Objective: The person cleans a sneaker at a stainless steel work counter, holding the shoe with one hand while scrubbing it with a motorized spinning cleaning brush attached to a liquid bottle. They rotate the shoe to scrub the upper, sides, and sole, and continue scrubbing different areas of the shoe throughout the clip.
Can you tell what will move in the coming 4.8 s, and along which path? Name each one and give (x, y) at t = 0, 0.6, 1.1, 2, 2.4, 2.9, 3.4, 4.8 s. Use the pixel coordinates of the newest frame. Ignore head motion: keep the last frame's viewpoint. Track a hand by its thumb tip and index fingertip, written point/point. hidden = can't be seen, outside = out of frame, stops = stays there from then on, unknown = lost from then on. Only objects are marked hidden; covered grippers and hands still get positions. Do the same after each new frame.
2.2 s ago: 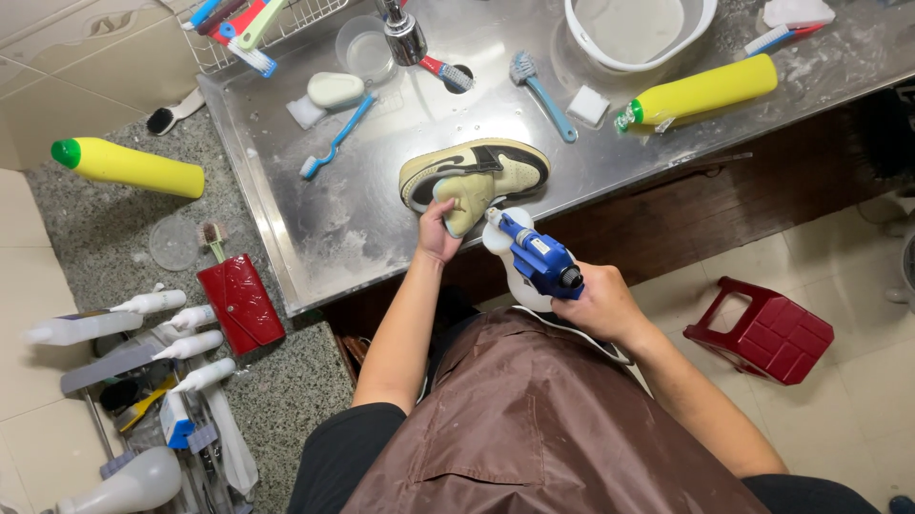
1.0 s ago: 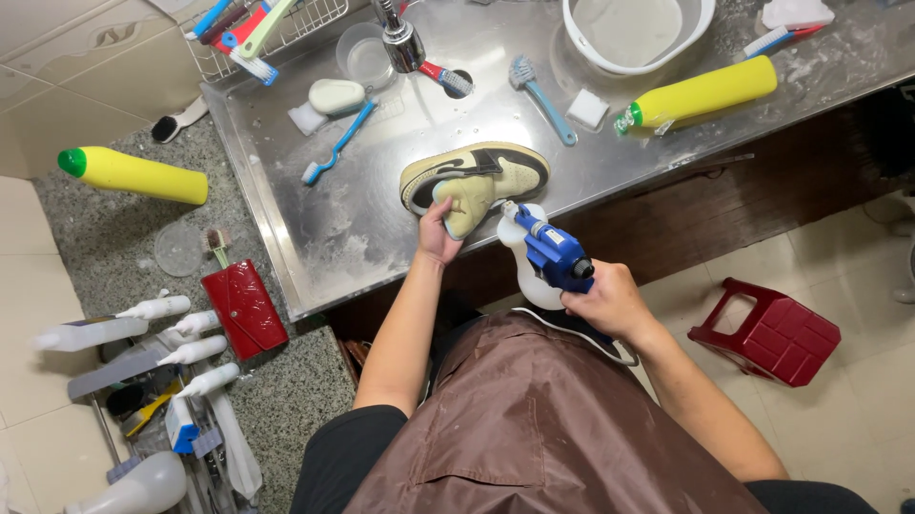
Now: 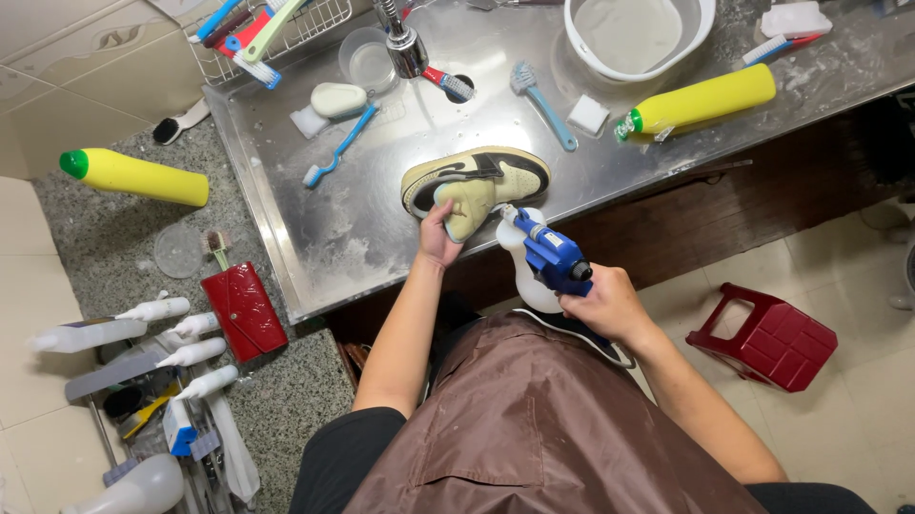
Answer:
cream and black sneaker: (473, 181) (490, 156) (485, 145) (494, 141) (494, 143) (495, 146) (496, 146) (468, 153)
blue cleaning gun with white bottle: (548, 258) (587, 265) (564, 262) (573, 265) (570, 263) (570, 265) (566, 263) (552, 273)
left hand: (448, 199)/(460, 185) (448, 176)/(458, 164) (445, 181)/(460, 161) (454, 179)/(470, 159) (454, 180)/(470, 160) (456, 183)/(472, 162) (457, 184)/(471, 161) (430, 191)/(445, 167)
right hand: (564, 298)/(562, 286) (596, 302)/(590, 289) (580, 305)/(581, 287) (589, 313)/(590, 290) (587, 312)/(586, 286) (589, 308)/(588, 283) (579, 310)/(581, 282) (573, 311)/(568, 289)

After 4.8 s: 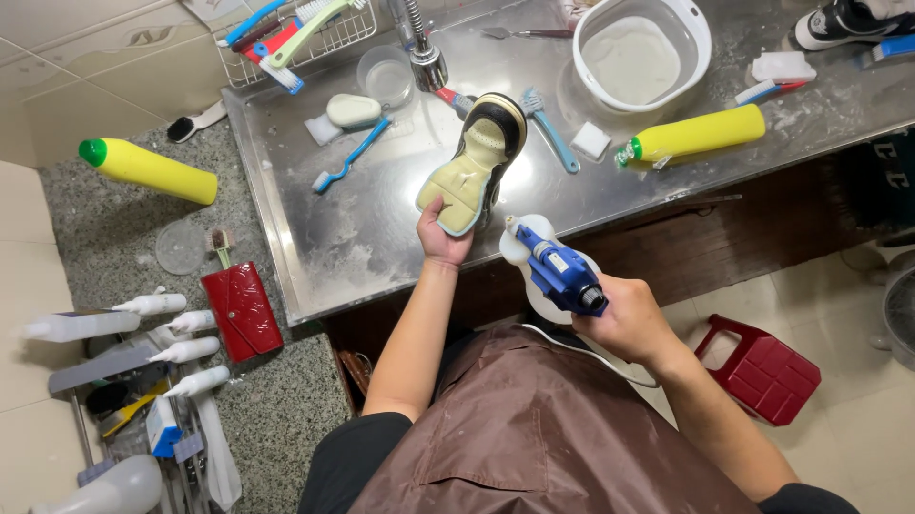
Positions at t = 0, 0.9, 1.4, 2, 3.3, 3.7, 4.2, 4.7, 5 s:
cream and black sneaker: (476, 161) (473, 158) (478, 156) (503, 166) (501, 168) (504, 172) stops
blue cleaning gun with white bottle: (556, 274) (557, 267) (580, 264) (601, 281) (575, 268) (573, 269) (573, 263) (579, 269) (571, 274)
left hand: (437, 195)/(452, 174) (436, 194)/(451, 174) (450, 197)/(457, 177) (491, 218)/(483, 200) (492, 220)/(487, 202) (494, 222)/(489, 203) stops
right hand: (575, 311)/(571, 291) (576, 310)/(573, 287) (589, 310)/(584, 290) (605, 331)/(610, 319) (590, 314)/(592, 293) (588, 312)/(590, 291) (588, 309)/(588, 286) (595, 312)/(596, 292) (591, 315)/(589, 295)

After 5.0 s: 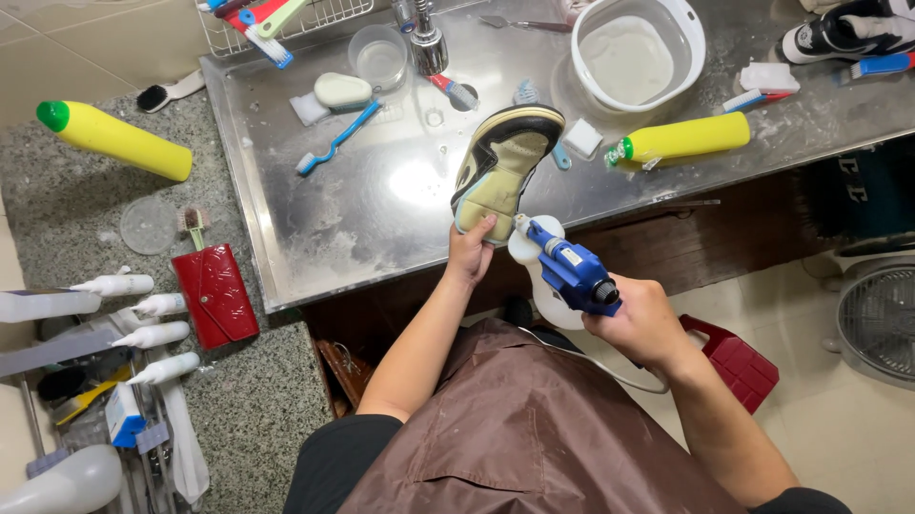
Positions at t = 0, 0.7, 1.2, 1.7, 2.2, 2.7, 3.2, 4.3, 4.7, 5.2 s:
cream and black sneaker: (505, 167) (487, 153) (432, 148) (430, 160) (445, 168) (437, 161) (437, 156) (440, 155) stops
blue cleaning gun with white bottle: (568, 273) (628, 256) (832, 268) (676, 266) (604, 281) (551, 285) (566, 295) (563, 292) (574, 303) (578, 296)
left hand: (491, 218)/(488, 198) (476, 204)/(472, 183) (430, 186)/(422, 173) (436, 208)/(424, 190) (403, 219)/(428, 188) (405, 212)/(431, 185) (404, 207)/(430, 180) (411, 201)/(436, 175) stops
right hand: (586, 314)/(585, 294) (628, 308)/(622, 289) (805, 321)/(807, 287) (672, 306)/(674, 299) (617, 313)/(608, 293) (578, 319)/(574, 297) (593, 336)/(591, 311) (593, 336)/(593, 311) (605, 341)/(602, 316) (608, 339)/(602, 314)

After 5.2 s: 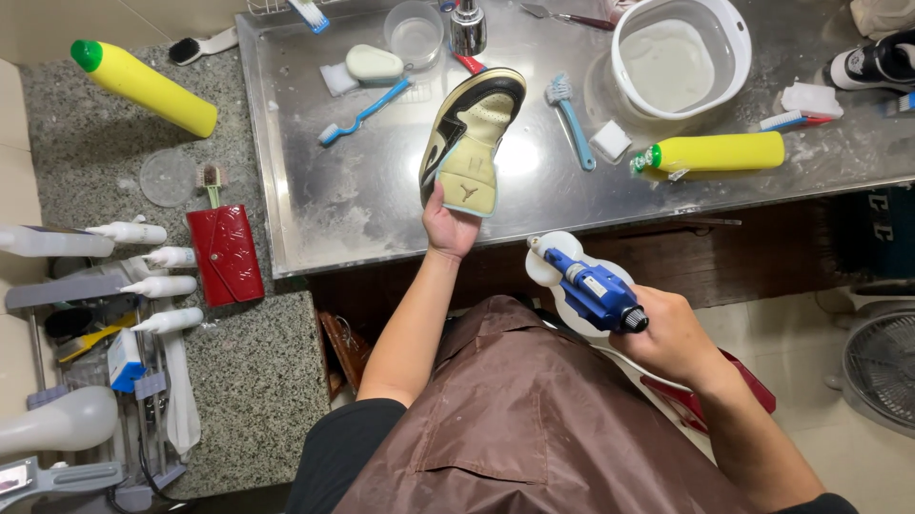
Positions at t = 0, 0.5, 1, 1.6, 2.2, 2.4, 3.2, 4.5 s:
cream and black sneaker: (470, 140) (471, 142) (470, 141) (471, 139) (472, 143) (473, 143) (475, 150) (485, 120)
blue cleaning gun with white bottle: (590, 290) (591, 292) (591, 292) (589, 287) (581, 281) (581, 275) (572, 253) (611, 282)
left hand: (436, 181)/(464, 159) (436, 181)/(464, 160) (434, 180)/(462, 159) (433, 179)/(461, 158) (431, 183)/(461, 163) (431, 183)/(461, 163) (431, 188)/(461, 167) (462, 126)/(466, 119)
right hand: (616, 336)/(612, 310) (616, 336)/(614, 313) (617, 335)/(612, 307) (614, 331)/(611, 305) (607, 321)/(608, 299) (604, 317)/(602, 292) (595, 295)/(587, 270) (612, 321)/(620, 310)

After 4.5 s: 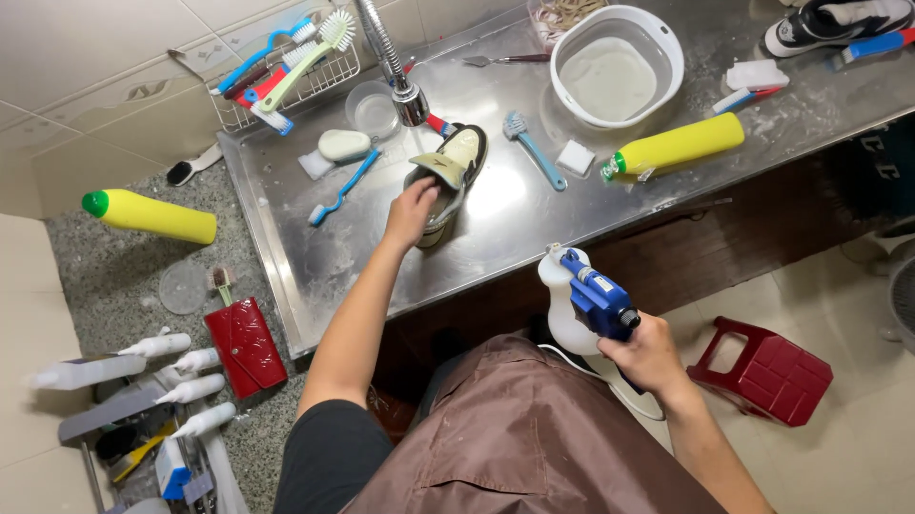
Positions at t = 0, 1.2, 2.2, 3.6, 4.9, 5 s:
blue cleaning gun with white bottle: (592, 303) (574, 276) (568, 280) (559, 279) (565, 284) (565, 284)
left hand: (425, 189)/(428, 181) (469, 213)/(425, 192) (480, 218)/(429, 197) stops
right hand: (602, 341)/(608, 329) (585, 322)/(592, 307) (586, 330)/(589, 304) (582, 327)/(578, 300) stops

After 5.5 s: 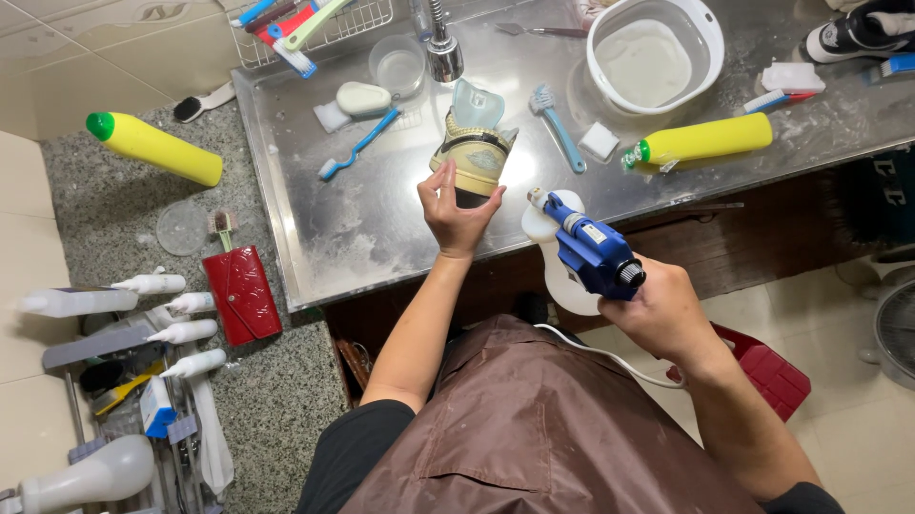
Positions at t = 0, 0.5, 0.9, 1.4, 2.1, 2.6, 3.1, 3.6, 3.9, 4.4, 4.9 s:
cream and black sneaker: (475, 146) (475, 147) (480, 154) (501, 172) stops
blue cleaning gun with white bottle: (588, 253) (591, 253) (601, 256) (608, 273) (592, 266) (590, 265) (596, 267) (605, 269) (607, 269) (606, 268) (600, 271)
left hand: (499, 188)/(451, 160) (498, 190)/(449, 163) (506, 199)/(461, 169) (512, 216)/(502, 174) (497, 225)/(507, 178) stops
right hand: (604, 300)/(599, 269) (605, 302)/(599, 270) (611, 305)/(618, 284) (617, 321)/(623, 300) (610, 313)/(602, 283) (610, 310)/(603, 282) (615, 313)/(607, 282) (623, 313)/(610, 281) (624, 314)/(617, 282) (625, 314)/(622, 286) (622, 317)/(619, 291)

